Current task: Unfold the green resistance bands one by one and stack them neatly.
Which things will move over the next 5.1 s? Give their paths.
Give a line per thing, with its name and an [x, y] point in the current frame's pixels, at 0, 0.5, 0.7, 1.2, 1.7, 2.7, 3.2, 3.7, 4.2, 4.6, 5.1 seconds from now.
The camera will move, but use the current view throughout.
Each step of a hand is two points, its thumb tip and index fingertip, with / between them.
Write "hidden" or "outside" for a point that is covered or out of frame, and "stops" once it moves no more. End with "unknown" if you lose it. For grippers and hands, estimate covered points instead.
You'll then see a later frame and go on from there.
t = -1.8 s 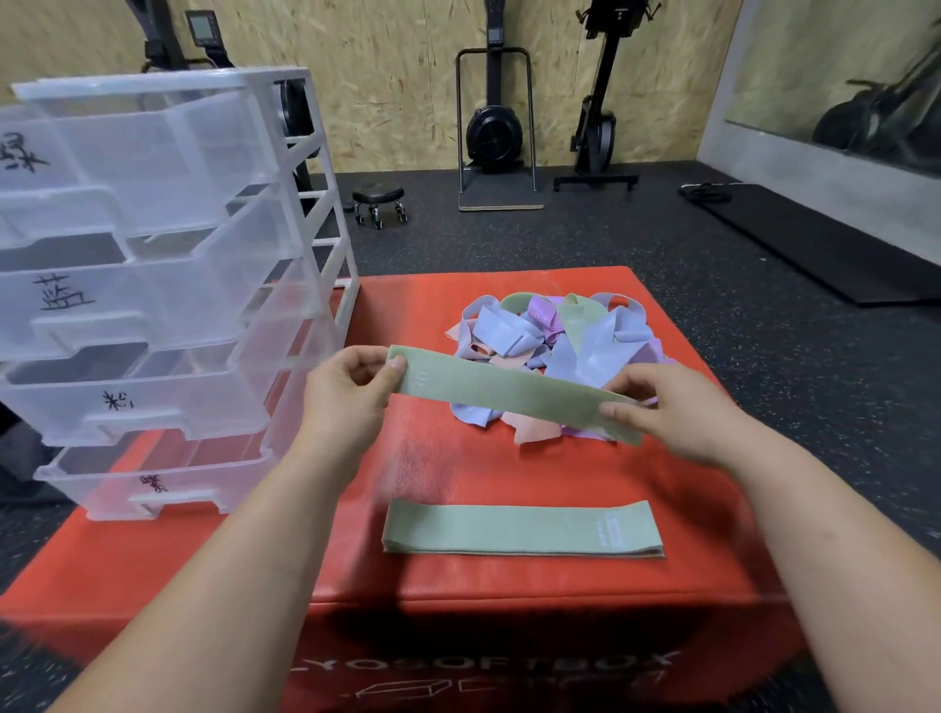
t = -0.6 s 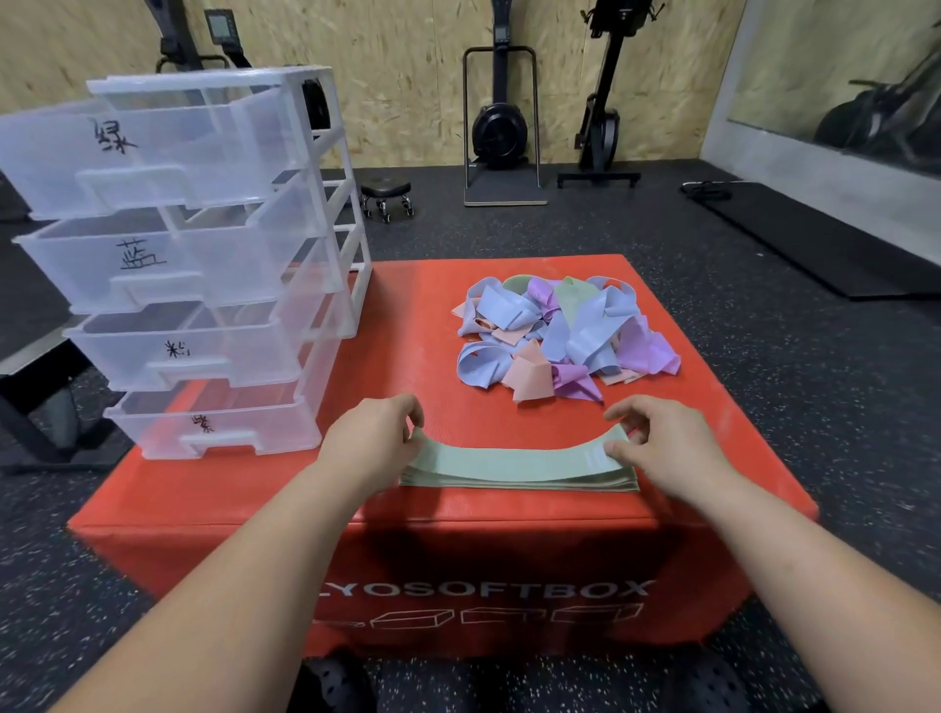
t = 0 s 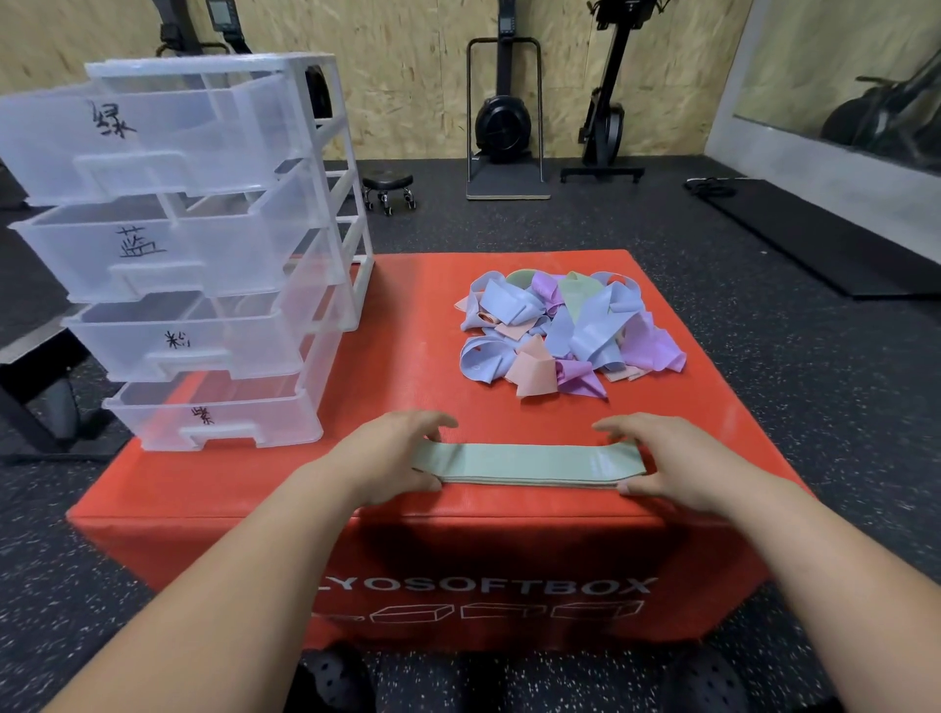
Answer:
green resistance band: [579, 291] [579, 291] [579, 291] [579, 291] [579, 291] [576, 286] [576, 284] [576, 284] [572, 281] [537, 298] [529, 309]
blue resistance band: [600, 323] [600, 323] [600, 323] [600, 323] [603, 319] [584, 342] [612, 327] [601, 383] [578, 372] stops
left hand: [438, 485]/[454, 420] [444, 482]/[457, 423] [469, 447]/[470, 397] [509, 378]/[512, 342] [504, 353]/[506, 334] [506, 356]/[507, 338] [514, 356]/[513, 341] [513, 361]/[515, 345] [510, 352]/[517, 331] [508, 324]/[520, 302] [505, 315]/[505, 333]
right hand: [622, 496]/[595, 428] [614, 495]/[595, 440] [600, 448]/[591, 406] [561, 353]/[564, 336] [605, 347]/[613, 319] [613, 346]/[606, 340] [586, 349]/[594, 349] [628, 350]/[626, 322] [591, 287]/[589, 273] [544, 324]/[533, 312] [547, 313]/[543, 301]

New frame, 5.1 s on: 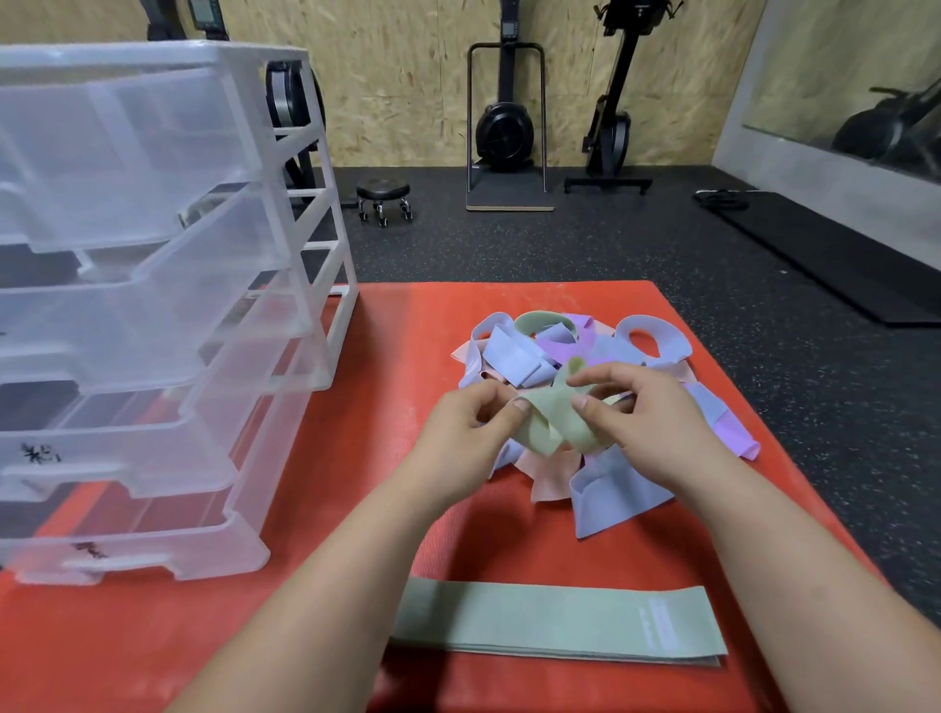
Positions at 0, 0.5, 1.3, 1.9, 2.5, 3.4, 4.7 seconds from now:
green resistance band: [559, 416] [542, 427] [522, 414] [507, 386] [519, 445] [560, 571] [553, 608]
left hand: [519, 401]/[518, 425] [520, 420]/[520, 422] [486, 380]/[509, 392] [401, 345]/[418, 343] [367, 395]/[383, 398] [382, 534]/[376, 522] [411, 656]/[433, 565]
right hand: [576, 397]/[570, 382] [544, 434]/[546, 419] [533, 421]/[530, 365] [584, 421]/[579, 413] [635, 467]/[627, 443] [728, 576]/[729, 532] [684, 678]/[651, 593]

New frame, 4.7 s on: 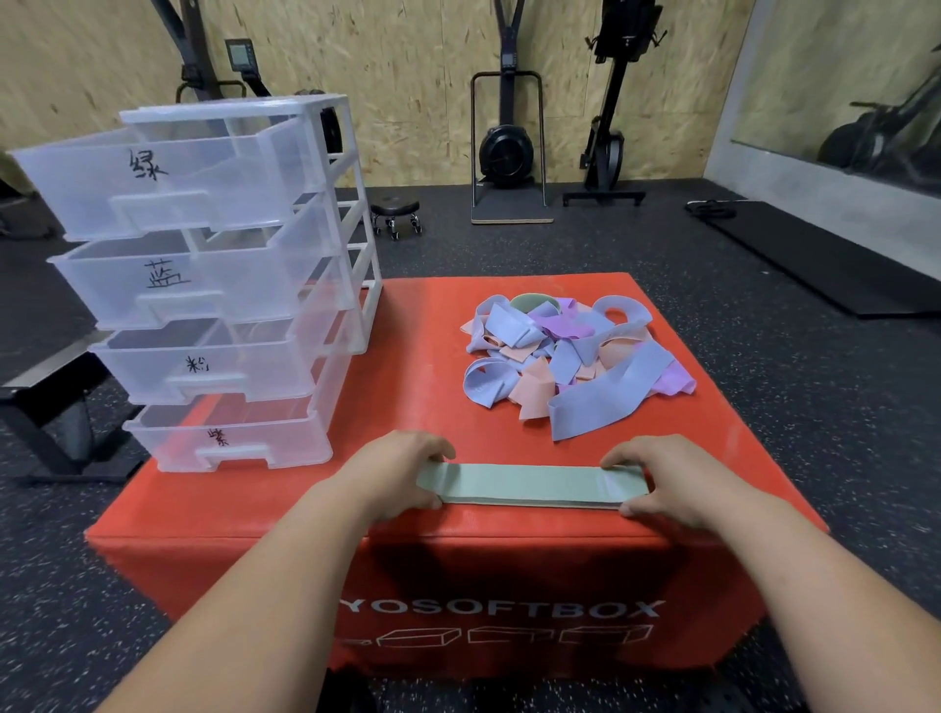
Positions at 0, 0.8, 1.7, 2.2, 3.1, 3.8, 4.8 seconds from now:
green resistance band: [532, 300] [532, 300] [522, 297] [524, 252] [528, 358] [551, 344] [528, 457]
left hand: [437, 504]/[450, 451] [498, 404]/[491, 364] [503, 380]/[496, 345] [509, 370]/[502, 335] [515, 362]/[515, 355] [474, 375]/[465, 376] [417, 440]/[414, 424]
right hand: [622, 515]/[603, 467] [552, 396]/[555, 365] [532, 313]/[552, 324] [547, 250]/[544, 243] [548, 340]/[550, 313] [616, 319]/[623, 306] [632, 444]/[639, 429]

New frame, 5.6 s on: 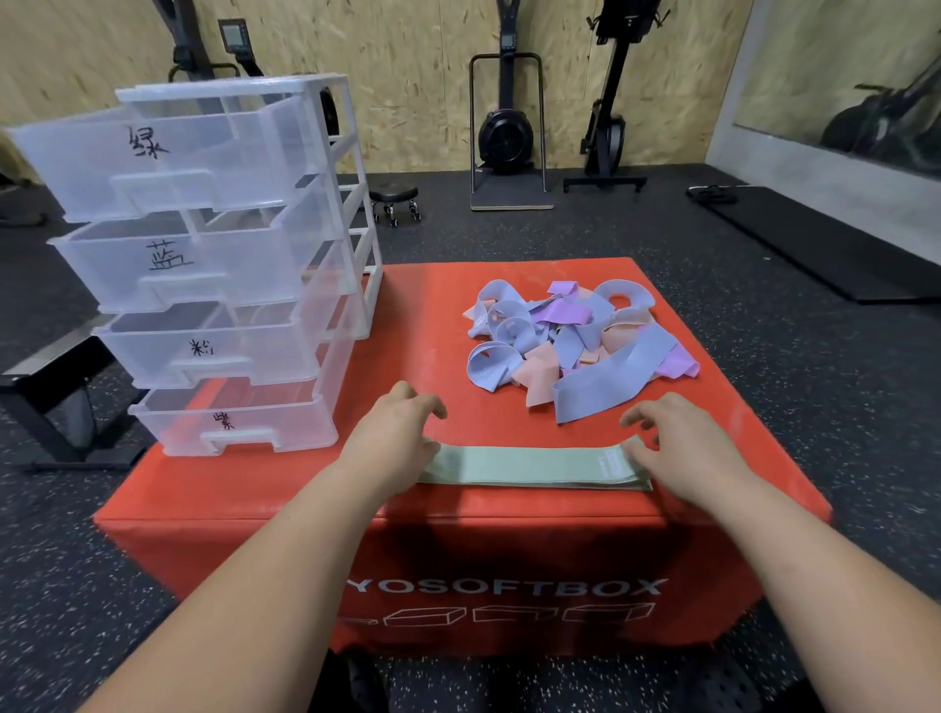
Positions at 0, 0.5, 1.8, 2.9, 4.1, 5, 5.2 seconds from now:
blue resistance band: [613, 378] [613, 378] [613, 378] [579, 385] [584, 397] stops
left hand: [431, 442]/[442, 412] [445, 484]/[460, 436] [500, 367]/[502, 344] [505, 359]/[505, 340] [504, 360]/[504, 338] [513, 358]/[513, 337] [513, 348]/[516, 325]
right hand: [625, 448]/[621, 429] [610, 491]/[593, 438] [553, 325]/[557, 327] [592, 344]/[593, 346] [623, 374]/[611, 348] [582, 329]/[567, 329] [577, 302]/[565, 284]

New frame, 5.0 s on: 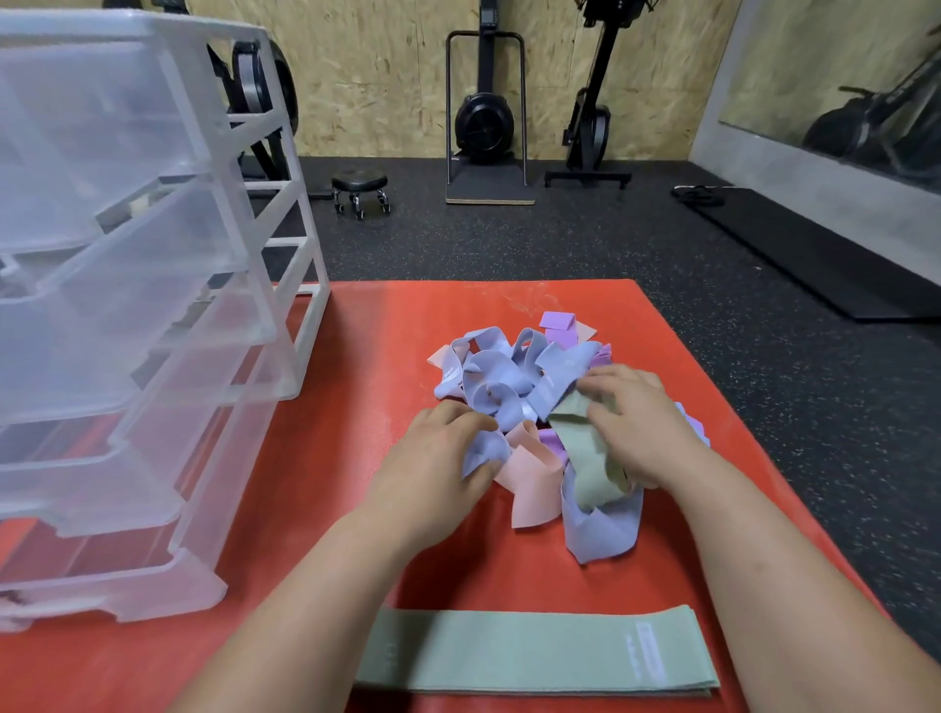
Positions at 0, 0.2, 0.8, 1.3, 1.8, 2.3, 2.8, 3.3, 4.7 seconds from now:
green resistance band: [591, 448] [603, 454] [609, 446] [582, 479] [543, 445] [551, 453] [559, 510] [534, 628] [536, 651]
left hand: [496, 458]/[496, 422] [497, 448]/[501, 409] [522, 435]/[518, 401] [510, 417]/[514, 421] [462, 399]/[463, 406] [412, 407]/[419, 405] [398, 488]/[390, 490] [358, 585]/[344, 580] [411, 698]/[433, 586]
right hand: [592, 410]/[570, 404] [591, 383]/[574, 358] [604, 366]/[604, 359] [538, 432]/[532, 377] [560, 476]/[546, 437] [663, 483]/[652, 466] [701, 517]/[703, 485] [696, 619]/[710, 584] outside/[624, 603]

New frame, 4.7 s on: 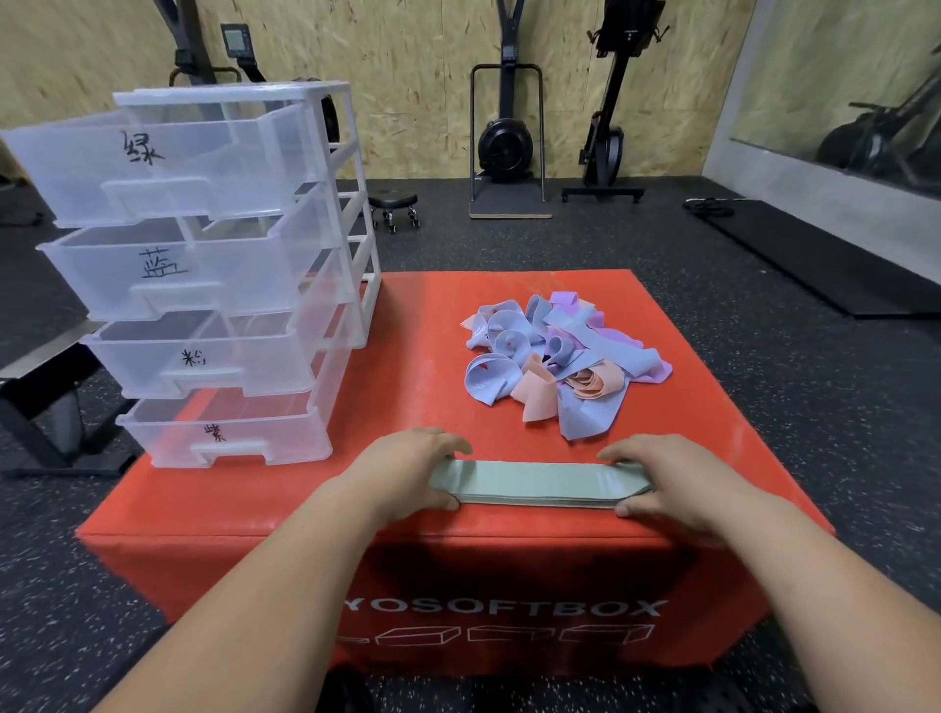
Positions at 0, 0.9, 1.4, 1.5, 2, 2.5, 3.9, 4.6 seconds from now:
stack of green resistance bands: [538, 485] [544, 483] [550, 484] [552, 483] [537, 474] [518, 465] [447, 468] [438, 471]
left hand: [458, 500]/[471, 441] [531, 495]/[539, 431] [531, 506]/[542, 457] [536, 507]/[544, 455] [585, 416]/[577, 440] [541, 436]/[523, 409] [425, 504]/[436, 447] [417, 503]/[416, 444]
right hand: [616, 516]/[599, 457] [623, 470]/[627, 447] [626, 482]/[630, 457] [625, 474]/[625, 446] [577, 474]/[583, 399] [531, 497]/[544, 383] [453, 493]/[450, 419] [453, 503]/[444, 447]

